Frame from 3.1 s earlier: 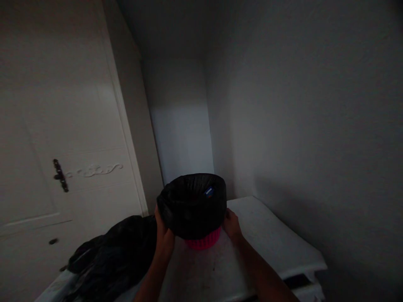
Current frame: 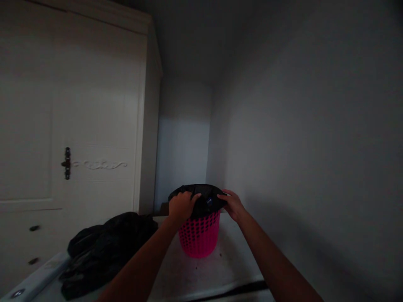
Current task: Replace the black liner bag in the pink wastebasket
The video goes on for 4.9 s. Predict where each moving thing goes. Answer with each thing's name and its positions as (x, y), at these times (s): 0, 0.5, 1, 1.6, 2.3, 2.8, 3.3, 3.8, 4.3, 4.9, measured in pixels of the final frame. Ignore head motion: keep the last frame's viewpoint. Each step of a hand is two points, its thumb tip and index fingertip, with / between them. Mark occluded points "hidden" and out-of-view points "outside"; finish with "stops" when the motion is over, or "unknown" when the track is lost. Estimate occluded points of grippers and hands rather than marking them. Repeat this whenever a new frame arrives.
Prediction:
black liner bag with trash: (200, 201) (200, 201) (193, 201) (191, 202) (189, 202) (194, 198) (193, 202) (188, 207) (190, 198) (194, 197)
left hand: (199, 194)/(191, 201) (187, 186)/(188, 191) (162, 189)/(165, 195) (172, 194)/(171, 189) unknown
right hand: (216, 195)/(220, 190) (216, 188)/(214, 185) (211, 186)/(206, 176) (208, 186)/(209, 180) (202, 181)/(206, 169) (203, 170)/(197, 169) (192, 179)/(198, 167) (181, 192)/(179, 187) (190, 168)/(188, 168) (193, 182)/(200, 179)

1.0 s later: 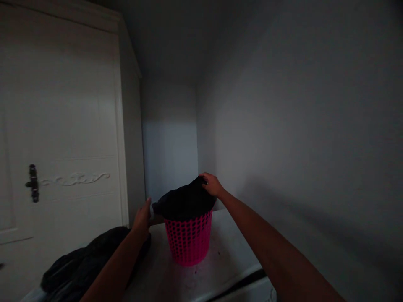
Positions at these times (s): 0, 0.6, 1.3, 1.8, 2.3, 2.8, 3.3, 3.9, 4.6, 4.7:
black liner bag with trash: (186, 203) (184, 205) (182, 206) (186, 200) (185, 205) (180, 211) (182, 201) (185, 199) (175, 202) (178, 201)
left hand: (151, 196)/(154, 202) (162, 200)/(161, 195) unknown
right hand: (203, 186)/(196, 176) (200, 186)/(200, 180) (193, 182)/(196, 169) (193, 171)/(186, 170) (182, 181)/(188, 168) (172, 196)/(170, 191) (179, 170)/(177, 170) (184, 184)/(191, 180) (187, 181)/(190, 185) (188, 184)/(193, 185)

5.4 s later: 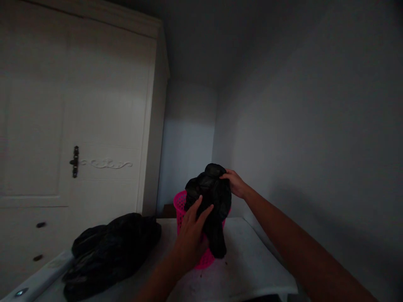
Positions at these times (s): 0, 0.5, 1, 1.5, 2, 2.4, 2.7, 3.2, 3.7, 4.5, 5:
black liner bag with trash: (210, 199) (204, 200) (212, 177) (262, 195) (257, 215) (244, 222) (246, 227) (245, 239) (243, 258) stops
pink perforated wastebasket: (196, 236) (196, 236) (195, 235) (181, 224) (179, 221) stops
left hand: (201, 232)/(210, 205) (198, 201)/(201, 192) (189, 217)/(189, 216) (179, 215)/(182, 212) (244, 222)/(231, 204) (215, 203)/(215, 200) unknown
right hand: (217, 177)/(215, 175) (209, 188)/(199, 175) (234, 138)/(229, 126) (264, 136)/(260, 125) (261, 161)/(256, 156) (264, 186)/(267, 187) (272, 202)/(261, 207) (263, 208)/(258, 214) (238, 223)/(234, 227) (230, 237)/(228, 237) (238, 272)/(231, 264)

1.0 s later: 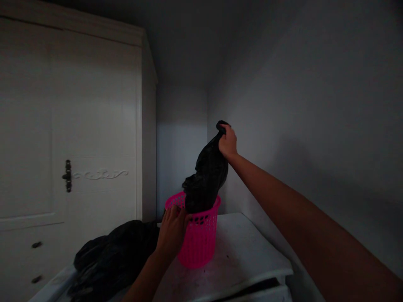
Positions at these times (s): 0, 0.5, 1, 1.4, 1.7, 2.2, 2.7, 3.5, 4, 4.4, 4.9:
black liner bag with trash: (207, 176) (255, 187) (252, 207) (240, 214) (243, 219) (242, 230) (241, 247) (243, 247) (240, 247) (239, 246) (237, 246)
pink perforated wastebasket: (196, 232) (182, 224) stops
left hand: (188, 216)/(188, 216) (179, 216)/(181, 213) (240, 214)/(227, 199) (212, 200)/(213, 198) unknown
right hand: (223, 137)/(218, 126) (251, 133)/(246, 123) (251, 156)/(247, 151) (255, 179)/(259, 180) (264, 193)/(256, 199) (255, 199)/(252, 206) (235, 217)/(232, 221) (229, 230)/(227, 231) (238, 261)/(232, 255) (240, 255)/(228, 244) (268, 248)/(266, 247)

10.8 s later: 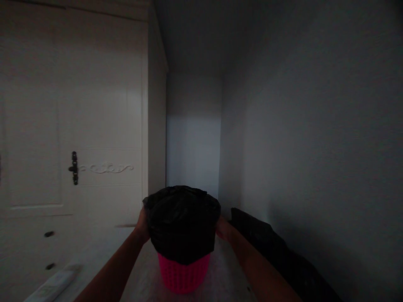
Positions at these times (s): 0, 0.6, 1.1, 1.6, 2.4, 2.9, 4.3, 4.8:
empty black liner bag: (183, 223) (183, 230) (185, 237) (191, 241) (193, 235) stops
pink perforated wastebasket: (184, 273) (183, 281) (181, 290) stops
left hand: (158, 198)/(165, 200) (164, 210)/(166, 214) (154, 195)/(158, 186) (188, 228)/(184, 238) (154, 253)/(141, 240) (159, 260)/(167, 254) (162, 260)/(169, 259) (162, 259)/(169, 261)

